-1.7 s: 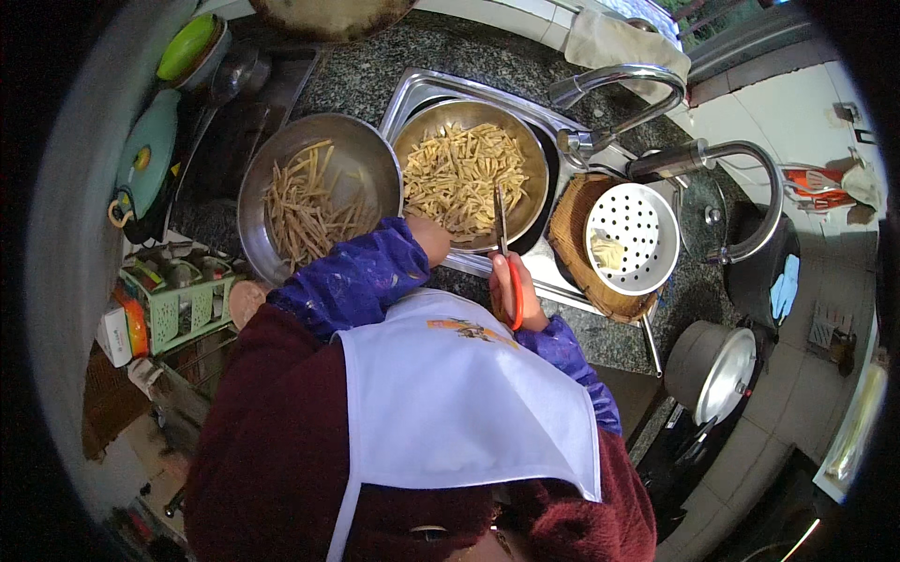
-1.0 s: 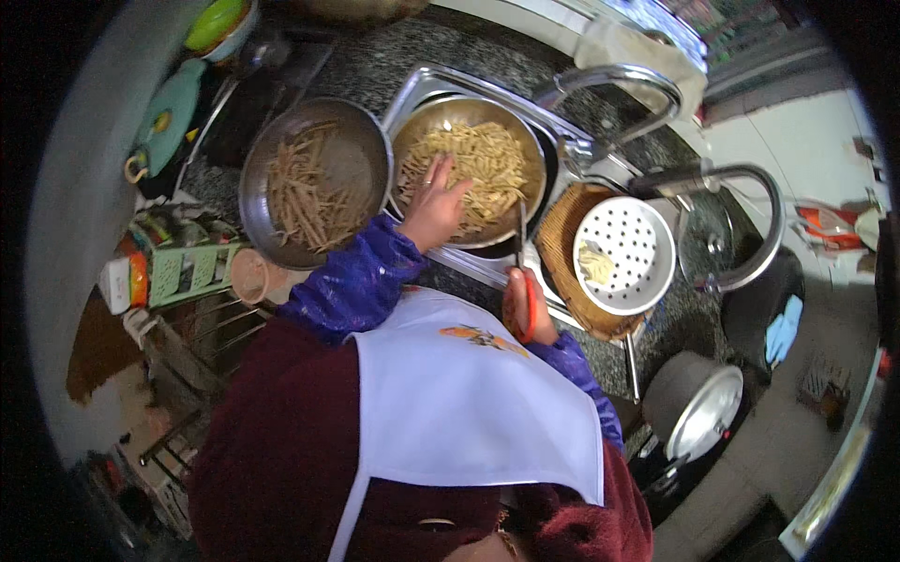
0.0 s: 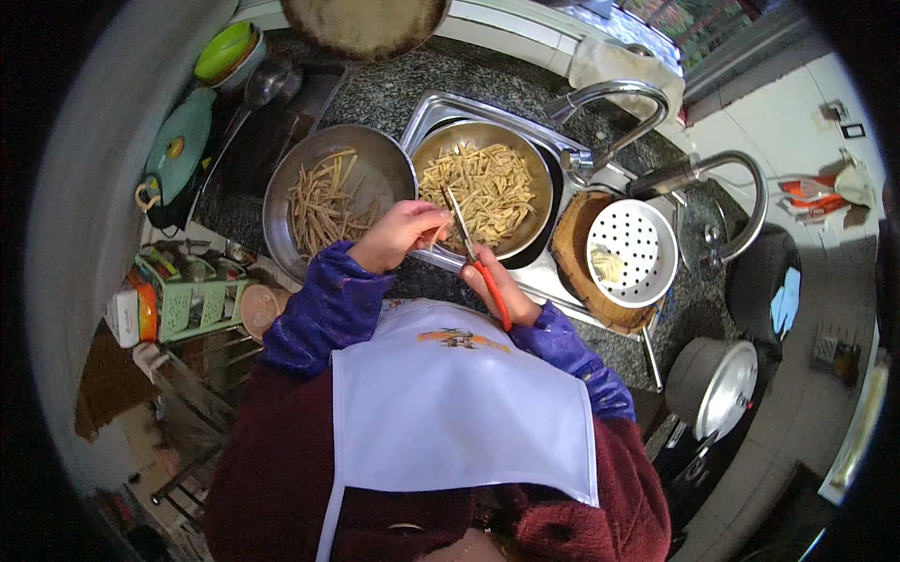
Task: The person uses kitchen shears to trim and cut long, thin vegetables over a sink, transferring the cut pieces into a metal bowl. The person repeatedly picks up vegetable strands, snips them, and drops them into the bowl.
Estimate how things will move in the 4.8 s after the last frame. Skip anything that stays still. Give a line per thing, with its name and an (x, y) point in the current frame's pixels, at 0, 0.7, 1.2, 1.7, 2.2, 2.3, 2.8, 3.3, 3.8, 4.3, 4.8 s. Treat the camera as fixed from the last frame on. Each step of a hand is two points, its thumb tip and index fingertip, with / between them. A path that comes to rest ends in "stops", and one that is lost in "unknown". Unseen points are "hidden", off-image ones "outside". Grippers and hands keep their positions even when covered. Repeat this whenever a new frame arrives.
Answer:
red-handled kitchen shears: (474, 259) (490, 257) (486, 254) (505, 250) (465, 254) (468, 250) (487, 245) (489, 249) (501, 248) (487, 250) (471, 248)
small bunch of pale vegetable strands: (437, 232) (457, 227) (466, 207) hidden hidden hidden hidden hidden hidden hidden hidden
small bunch of pale vegetable strands: hidden hidden hidden hidden (421, 217) (438, 221) (450, 211) (468, 212) hidden hidden hidden
bunch of pale vegetable strands: hidden hidden hidden hidden hidden hidden hidden hidden hidden (382, 182) (428, 217)
left hand: (445, 213)/(446, 225) (462, 218)/(464, 225) (472, 208)/(472, 212) (355, 194)/(349, 193) (428, 197)/(434, 202) (444, 204)/(448, 211) (452, 205)/(455, 205) (464, 212)/(461, 201) (346, 191)/(341, 183) (382, 182)/(387, 176) (438, 202)/(439, 201)
right hand: (464, 273)/(463, 254) (476, 260)/(477, 258) (476, 262)/(475, 260) (501, 252)/(489, 256) (458, 266)/(456, 248) (461, 261)/(458, 249) (479, 252)/(473, 252) (480, 255)/(478, 259) (499, 251)/(487, 255) (477, 258)/(476, 261) (458, 258)/(460, 248)

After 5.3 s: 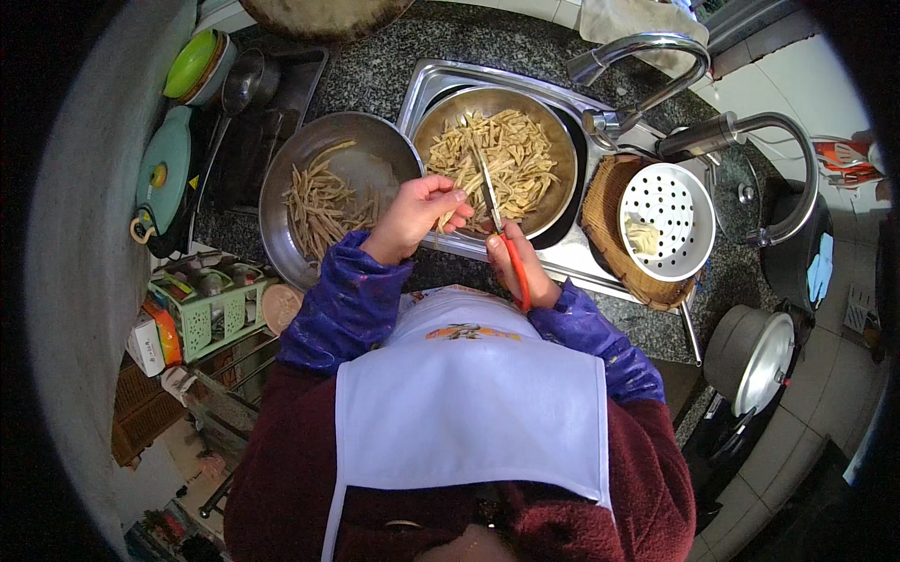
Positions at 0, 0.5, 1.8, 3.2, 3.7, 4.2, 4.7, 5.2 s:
red-handled kitchen shears: (501, 230) (506, 231) (508, 233) (526, 224) (505, 238) (509, 234) (523, 226) (499, 234)
bunch of pale vegetable strands: (451, 205) (458, 176) (467, 184) (467, 174) (475, 173) (477, 180) hidden hidden
bunch of pale vegetable strands: hidden hidden hidden hidden hidden hidden (337, 149) (398, 154)
left hand: (461, 195)/(465, 197) (454, 185)/(461, 189) (453, 193)/(457, 186) (468, 175)/(463, 169) (477, 177)/(466, 168) (482, 184)/(474, 174) (344, 153)/(342, 149) (404, 152)/(404, 147)
right hand: (487, 240)/(486, 234) (496, 242)/(493, 238) (492, 242)/(495, 238) (525, 228)/(510, 231) (497, 244)/(492, 245) (504, 236)/(498, 246) (522, 229)/(507, 235) (490, 247)/(488, 241)

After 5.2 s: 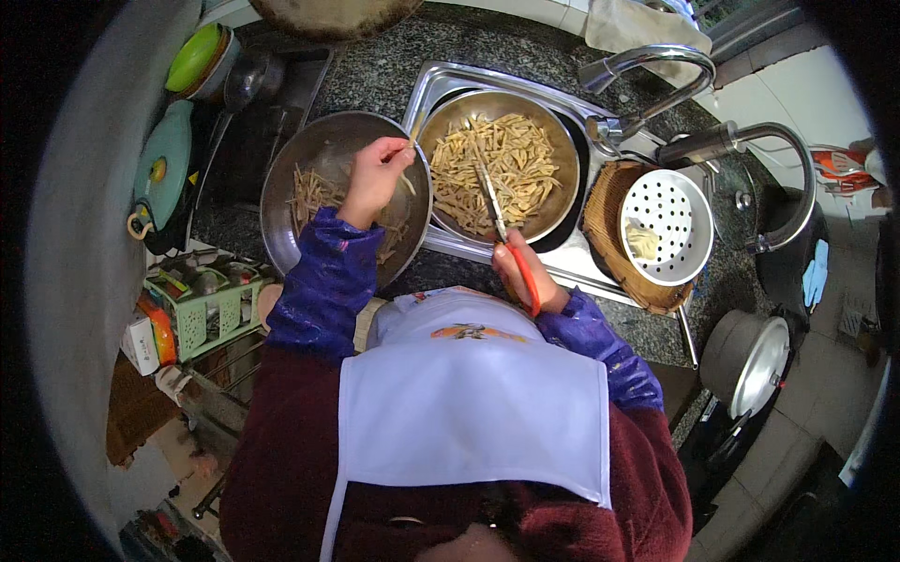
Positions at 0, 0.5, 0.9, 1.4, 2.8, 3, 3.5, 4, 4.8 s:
bunch of pale vegetable strands: (404, 155) (454, 208) (463, 201) (479, 183) (490, 185) (493, 184) hidden hidden hidden
left hand: (410, 153)/(410, 148) (469, 186)/(474, 180) (464, 197)/(470, 194) (478, 180)/(482, 181) (482, 197)/(477, 184) (477, 193)/(474, 183) (365, 182)/(357, 182) (369, 183)/(359, 182) (440, 179)/(449, 182)
right hand: (495, 250)/(492, 244) (489, 233)/(487, 233) (501, 226)/(496, 228) (496, 241)/(490, 241) (504, 240)/(492, 236) (507, 237)/(497, 233) (508, 235)/(502, 234) (504, 238)/(495, 235) (479, 242)/(472, 226)

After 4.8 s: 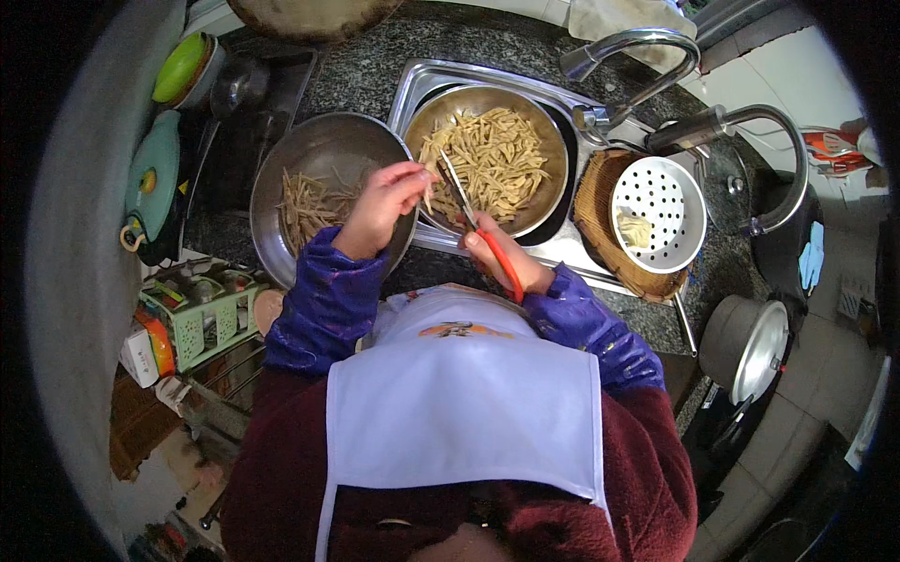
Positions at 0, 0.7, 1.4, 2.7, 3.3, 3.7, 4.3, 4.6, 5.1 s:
red-handled kitchen shears: (475, 226) (497, 226) (499, 227) (471, 228) (488, 219) (497, 220) (476, 239) stops
small bunch of pale vegetable strands: (427, 190) (450, 174) (460, 184) hidden hidden hidden hidden hidden hidden
small bunch of pale vegetable strands: hidden hidden hidden (422, 208) (444, 202) (432, 201) (415, 190) (429, 182) (450, 163)
left hand: (425, 176)/(435, 178) (450, 175)/(457, 169) (457, 186)/(449, 153) (441, 183)/(443, 187) (448, 206)/(447, 199) (426, 216)/(427, 206) (409, 174)/(404, 154) (419, 165)/(414, 147) (431, 160)/(428, 153)
right hand: (467, 236)/(460, 221) (492, 232)/(485, 238) (489, 237)/(485, 239) (463, 238)/(458, 232) (480, 221)/(472, 225) (493, 221)/(488, 234) (472, 251)/(466, 246) (475, 250)/(465, 244) (480, 250)/(469, 242)

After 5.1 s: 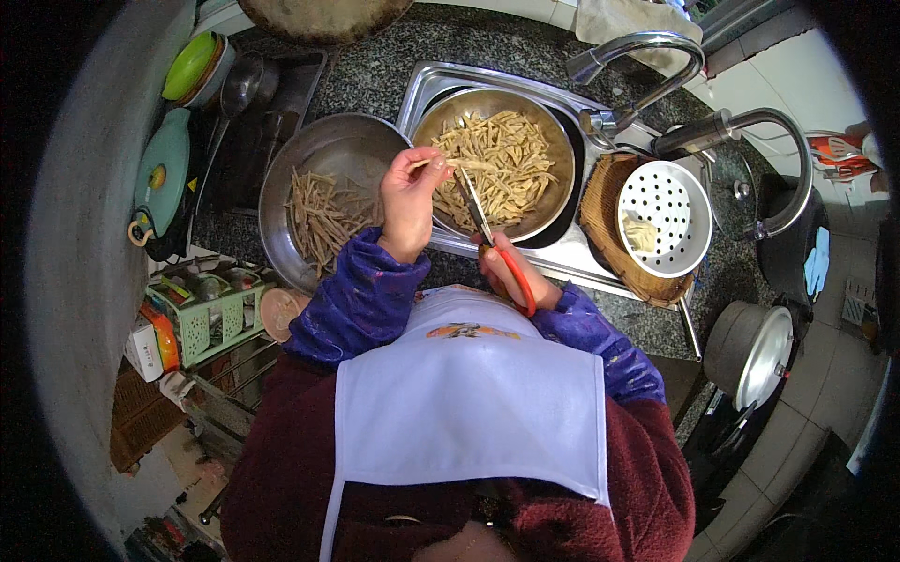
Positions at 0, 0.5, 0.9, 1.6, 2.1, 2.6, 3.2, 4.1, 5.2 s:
red-handled kitchen shears: (488, 240) (502, 232) (519, 222) (495, 238) (495, 232) (513, 222) (502, 227) (497, 228) (506, 225)
small bunch of pale vegetable strands: (458, 164) (461, 186) hidden hidden hidden hidden hidden hidden hidden
pale vegetable strand: hidden hidden hidden (409, 163) (464, 188) hidden hidden hidden hidden
bunch of pale vegetable strands: hidden hidden hidden hidden hidden hidden (385, 194) (455, 182) (478, 162)
left hand: (439, 162)/(436, 155) (454, 188)/(455, 181) (464, 194)/(458, 162) (402, 185)/(407, 186) (451, 184)/(457, 186) (377, 205)/(369, 206) (384, 212)/(377, 211) (451, 188)/(453, 175) (479, 172)/(475, 168)
right hand: (486, 252)/(476, 244) (491, 243)/(485, 238) (511, 228)/(503, 234) (491, 249)/(481, 242) (486, 242)/(480, 236) (509, 229)/(499, 229) (499, 237)/(486, 236) (498, 233)/(479, 237) (494, 233)/(491, 232)

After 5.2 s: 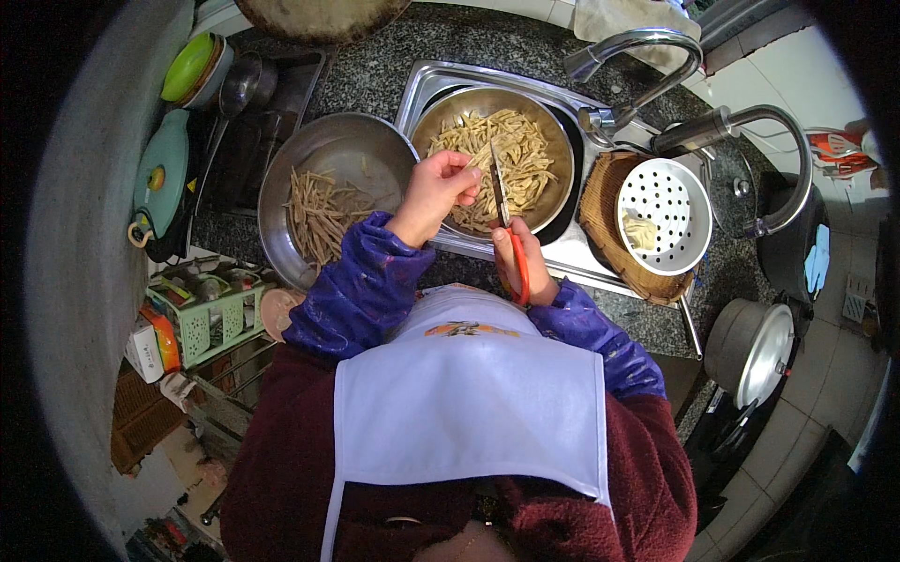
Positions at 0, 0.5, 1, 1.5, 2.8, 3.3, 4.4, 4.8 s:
bunch of pale vegetable strands: hidden hidden hidden hidden hidden hidden (393, 200) (372, 185)
left hand: (477, 170)/(474, 166) (467, 168)/(469, 168) (478, 164)/(477, 176) (477, 165)/(476, 174) (474, 165)/(460, 162) (481, 189)/(472, 166) (394, 211)/(398, 202) (364, 183)/(370, 172)
right hand: (494, 232)/(490, 231) (500, 227)/(491, 230) (495, 230)/(492, 228) (495, 235)/(490, 229) (496, 239)/(479, 234) (516, 224)/(502, 228) stops

